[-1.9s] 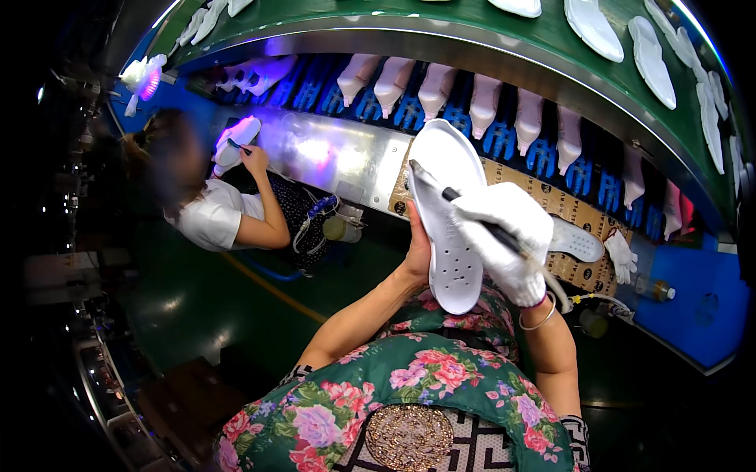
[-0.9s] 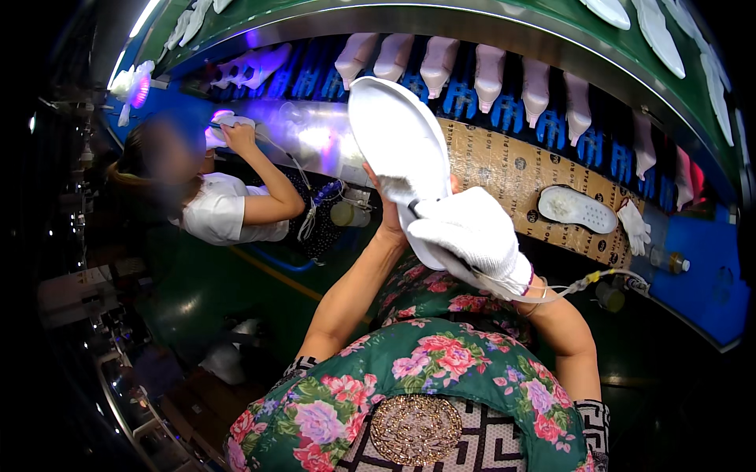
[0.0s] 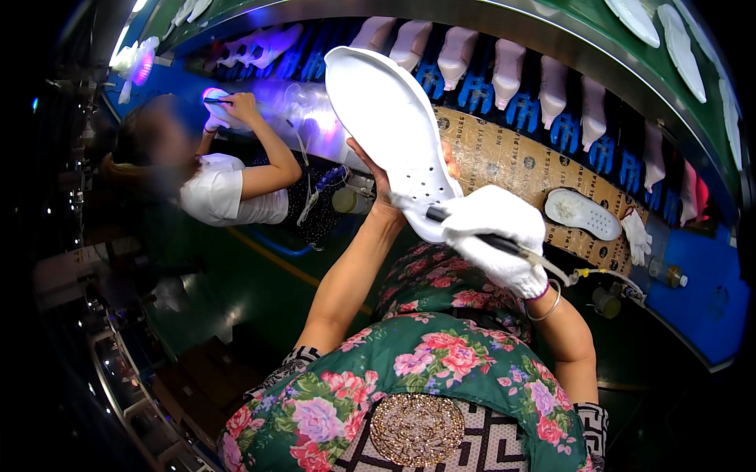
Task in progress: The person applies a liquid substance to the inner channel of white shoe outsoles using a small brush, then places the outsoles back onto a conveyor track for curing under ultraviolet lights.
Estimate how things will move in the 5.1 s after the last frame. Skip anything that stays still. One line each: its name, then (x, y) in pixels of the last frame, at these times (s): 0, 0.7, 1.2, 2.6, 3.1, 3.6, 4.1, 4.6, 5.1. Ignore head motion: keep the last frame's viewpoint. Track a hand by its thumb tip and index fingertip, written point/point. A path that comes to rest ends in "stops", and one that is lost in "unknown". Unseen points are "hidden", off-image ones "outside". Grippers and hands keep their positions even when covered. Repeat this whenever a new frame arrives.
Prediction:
small brush with feed tube: (458, 224) (443, 244) (446, 245) (465, 228) (481, 165) (466, 181) (448, 194) (453, 184) (455, 177)
white shoe outsole: (395, 142) (399, 134) (426, 127) (447, 158) (449, 165) (443, 174) (427, 167) (428, 173) (449, 175)
left hand: (342, 142)/(436, 145) (338, 130)/(437, 129) (367, 103)/(461, 118) (433, 112)/(472, 137) (442, 150)/(468, 147) (425, 165)/(449, 159) (389, 183)/(435, 151) (375, 180)/(441, 154) (404, 185)/(465, 164)
right hand: (454, 235)/(448, 224) (439, 257)/(431, 245) (444, 260)/(438, 248) (464, 244)/(460, 231) (484, 169)/(480, 157) (468, 190)/(464, 181) (452, 205)/(443, 197) (451, 198)/(447, 187) (454, 197)/(453, 173)

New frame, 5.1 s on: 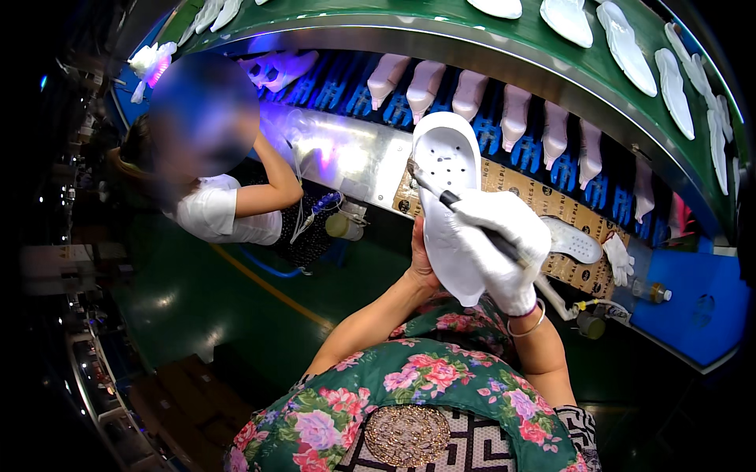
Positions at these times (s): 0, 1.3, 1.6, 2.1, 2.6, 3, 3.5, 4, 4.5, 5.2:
small brush with feed tube: (464, 210) (468, 192) (465, 195) (466, 200) (459, 202) (434, 208) (437, 208) (421, 213) (408, 241) (402, 249)
white shoe outsole: (450, 209) (438, 186) (437, 199) (438, 201) (435, 194) (432, 184) (416, 167) (403, 155) (395, 150) (400, 142)
left hand: (409, 216)/(465, 198) (401, 189)/(439, 179) (407, 195)/(413, 173) (414, 213)/(411, 174) (398, 229)/(435, 194) (379, 185)/(448, 170) (369, 176)/(451, 164) (362, 167)/(434, 149) (346, 166)/(427, 153) (344, 135)/(422, 137)
right hand: (462, 229)/(464, 206) (464, 203)/(471, 185) (463, 205)/(468, 188) (462, 212)/(469, 195) (455, 216)/(462, 198) (435, 224)/(434, 209) (435, 220)/(436, 206) (419, 229)/(412, 216) (412, 255)/(406, 241) (399, 259)/(396, 249)

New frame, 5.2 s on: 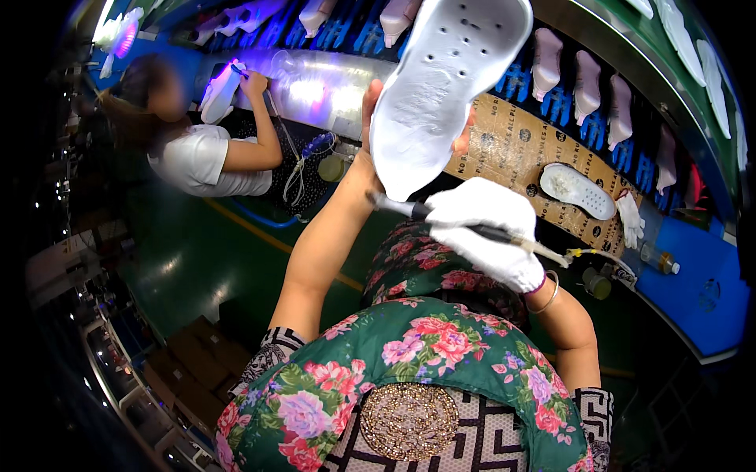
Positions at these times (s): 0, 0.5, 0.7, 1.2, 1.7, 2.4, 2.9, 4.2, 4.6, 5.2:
small brush with feed tube: (443, 218) (437, 214) (421, 229) (466, 168) (464, 148) (425, 211) (467, 168) (461, 160) (474, 161) (472, 126)
white shoe outsole: (435, 85) (474, 107) (476, 106) (453, 104) (438, 117) (453, 82) (409, 63) outside stops
white shoe outsole: hidden hidden hidden hidden hidden hidden hidden outside outside (238, 8)
left hand: (362, 75)/(462, 81) (397, 71)/(475, 96) (403, 71)/(480, 92) (403, 80)/(456, 88) (386, 92)/(447, 96) (390, 64)/(464, 79) (356, 70)/(419, 64) outside outside (199, 49)/(189, 53)
right hand: (439, 230)/(437, 219) (436, 231)/(427, 216) (424, 250)/(412, 237) (466, 176)/(463, 159) (468, 164)/(457, 150) (425, 220)/(417, 211) (478, 177)/(475, 162) (464, 161)/(466, 151) (478, 163)/(480, 152) (478, 127)/(478, 116)

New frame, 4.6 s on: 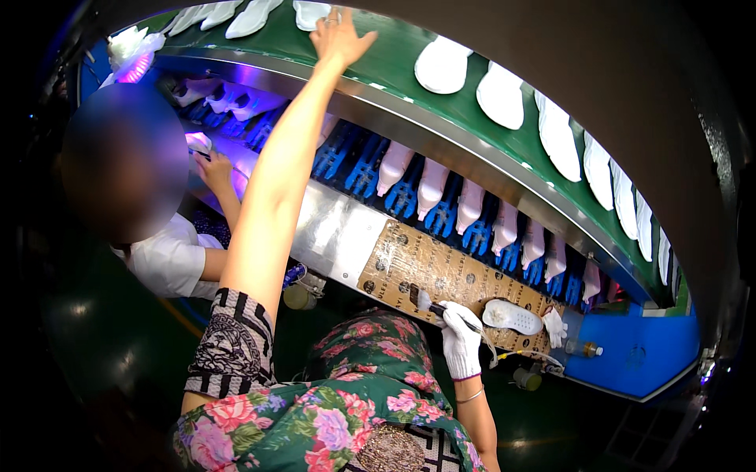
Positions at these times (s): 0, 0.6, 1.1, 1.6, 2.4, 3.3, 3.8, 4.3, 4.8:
small brush with feed tube: (444, 313) (449, 288) (459, 308) (470, 319) (472, 301) (426, 322) (423, 340) (414, 339) (412, 350)
white shoe outsole: (311, 13) (272, 125) (391, 323) (438, 329) (439, 325) (409, 295) (384, 283) (378, 268) (378, 263)
left hand: (373, 32)/(351, 9) (212, 153)/(200, 151) (371, 242)/(384, 245) (395, 291)/(455, 316) (390, 304)/(448, 297) (364, 275)/(407, 254) (328, 267)/(412, 280) (318, 257)/(409, 270) (315, 246)/(399, 242)
right hand: (448, 315)/(449, 305) (455, 291)/(454, 279) (465, 314)/(464, 302) (466, 332)/(469, 317) (463, 315)/(469, 305) (427, 339)/(427, 334) (422, 347)/(422, 344) (411, 348)/(411, 343) (408, 358)/(409, 352)

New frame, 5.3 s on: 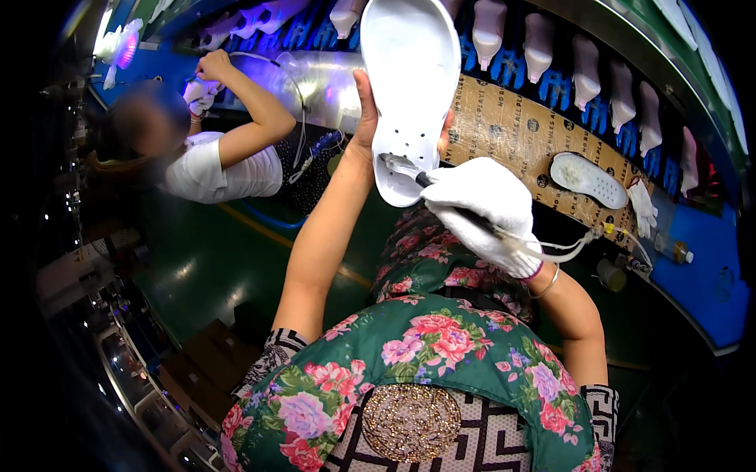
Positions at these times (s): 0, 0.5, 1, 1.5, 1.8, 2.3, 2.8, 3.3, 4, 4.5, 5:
small brush with feed tube: (442, 192) (428, 204) (423, 212) (431, 186) (478, 138) (473, 172) (458, 159) (477, 113) (454, 134) (475, 123) (440, 156)
white shoe outsole: (409, 94) (449, 115) (451, 143) (436, 126) (429, 129) (453, 151) (425, 125) (452, 125) (457, 115) (427, 89) (405, 73)
left hand: (338, 73)/(447, 79) (407, 67)/(472, 104) (476, 104)/(474, 124) (453, 85)/(460, 121) (403, 95)/(455, 108) (425, 147)/(451, 137) (373, 137)/(445, 108) (395, 131)/(471, 111) (412, 123)/(472, 112) (366, 105)/(447, 74) (349, 95)/(452, 64)
right hand: (440, 208)/(432, 194) (432, 225)/(417, 217) (423, 229)/(411, 220) (438, 206)/(424, 198) (482, 149)/(483, 136) (466, 180)/(466, 169) (460, 172)/(461, 164) (482, 141)/(476, 126) (460, 159)/(459, 141) (471, 135)/(475, 123) (445, 176)/(436, 165)

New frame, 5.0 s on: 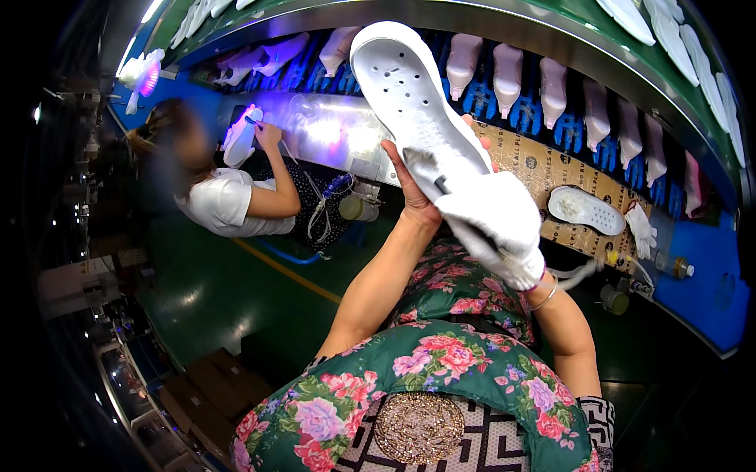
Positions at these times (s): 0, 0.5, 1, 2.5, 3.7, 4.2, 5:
small brush with feed tube: (452, 198) (460, 215) (447, 232) (435, 222) (508, 165) (466, 172) (466, 175)
white shoe outsole: (421, 124) (420, 125) (429, 125) (441, 115) (348, 112) outside outside
left hand: (372, 143)/(461, 114) (361, 137)/(443, 107) (367, 125)/(460, 116) (365, 102)/(467, 120) (306, 141)/(383, 96) outside outside
right hand: (456, 216)/(449, 207) (458, 228)/(456, 212) (447, 247)/(440, 240) (436, 240)/(426, 230) (521, 176)/(523, 163) (472, 176)/(473, 164) (470, 178)/(473, 169)

